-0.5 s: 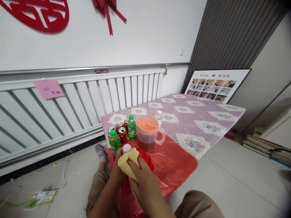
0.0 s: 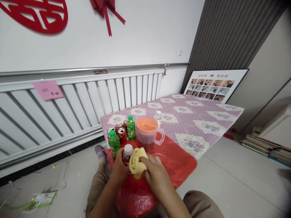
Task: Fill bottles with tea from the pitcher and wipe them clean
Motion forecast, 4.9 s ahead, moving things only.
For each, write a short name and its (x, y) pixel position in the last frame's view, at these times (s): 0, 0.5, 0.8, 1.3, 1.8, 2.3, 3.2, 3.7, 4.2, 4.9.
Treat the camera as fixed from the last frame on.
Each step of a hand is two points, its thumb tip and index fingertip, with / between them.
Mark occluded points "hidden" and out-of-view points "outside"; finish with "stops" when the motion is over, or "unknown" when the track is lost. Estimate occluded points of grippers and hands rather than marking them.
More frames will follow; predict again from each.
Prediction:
white-capped clear tea bottle: (128, 156) (130, 165) (130, 160) (130, 159) stops
yellow cloth: (137, 161) (126, 149) (130, 139) (141, 169) (142, 171) (141, 166) (141, 172) (140, 171) (138, 164) (139, 168)
left hand: (133, 162)/(126, 148) (132, 162)/(126, 148) (133, 162)/(126, 148) (132, 162)/(126, 148) (132, 162)/(126, 148) (133, 160)/(126, 148) (127, 153)/(131, 145) (128, 152)/(128, 146) (130, 151)/(128, 145) (127, 153)/(129, 145)
right hand: (147, 168)/(137, 160) (128, 154)/(122, 149) (134, 146)/(130, 141) (143, 163)/(140, 155) (143, 164)/(139, 156) (144, 158)/(141, 151) (143, 164)/(141, 159) (142, 163)/(139, 159) (142, 157)/(140, 150) (141, 160)/(140, 154)

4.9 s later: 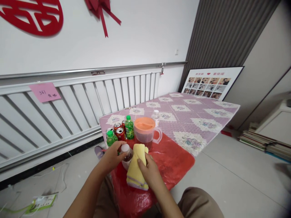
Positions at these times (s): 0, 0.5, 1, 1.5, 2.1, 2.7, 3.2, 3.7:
white-capped clear tea bottle: (127, 157) (127, 157) (126, 152) (125, 148) (125, 157) (123, 155) (123, 153) (132, 159)
yellow cloth: (137, 167) (137, 172) (136, 162) (133, 163) (137, 160) (143, 171) (147, 185) hidden
left hand: (125, 152)/(127, 144) (128, 151)/(126, 146) (130, 148)/(128, 144) (129, 143)/(125, 143) (125, 149)/(122, 141) (116, 144)/(112, 136) (116, 143)/(112, 135) (128, 150)/(125, 141)
right hand: (139, 159)/(138, 153) (139, 164)/(137, 161) (140, 156)/(140, 149) (136, 160)/(138, 151) (142, 164)/(137, 149) (143, 163)/(139, 158) (148, 179)/(141, 170) unknown

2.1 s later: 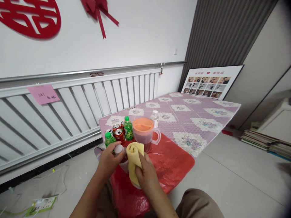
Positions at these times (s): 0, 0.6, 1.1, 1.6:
white-capped clear tea bottle: (122, 159) (120, 157) (120, 155) (130, 161)
yellow cloth: (135, 162) (141, 173) (145, 188) hidden
left hand: (122, 151)/(120, 142) (112, 146)/(109, 138) (113, 145)/(109, 137) (126, 152)/(123, 142)
right hand: (140, 166)/(135, 150) (141, 165)/(137, 159) (146, 182)/(139, 172) unknown

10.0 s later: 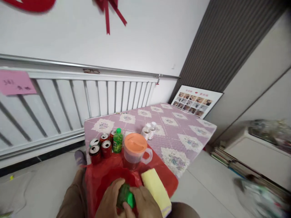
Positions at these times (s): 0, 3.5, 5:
green plastic bottle: (125, 197) (111, 176) (111, 175)
green bottle cap: (130, 199) (161, 174) hidden
left hand: (120, 202)/(121, 182) (113, 181)/(109, 164) (114, 181)/(109, 164)
right hand: (128, 203)/(128, 191) (152, 177)/(153, 169) (147, 151)/(148, 156)

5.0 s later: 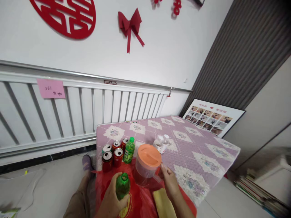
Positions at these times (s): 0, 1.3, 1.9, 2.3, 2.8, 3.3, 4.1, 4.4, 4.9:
clear pitcher with orange lid: (147, 165) (148, 165) (148, 165) (148, 165) (148, 164) (147, 164) (148, 164) (149, 164) (158, 172)

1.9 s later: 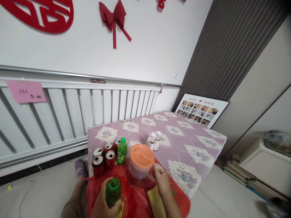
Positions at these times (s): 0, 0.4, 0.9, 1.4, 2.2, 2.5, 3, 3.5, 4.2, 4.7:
clear pitcher with orange lid: (140, 165) (141, 165) (141, 164) (140, 164) (140, 164) (141, 164) (149, 173) (144, 183) (141, 183) (140, 181)

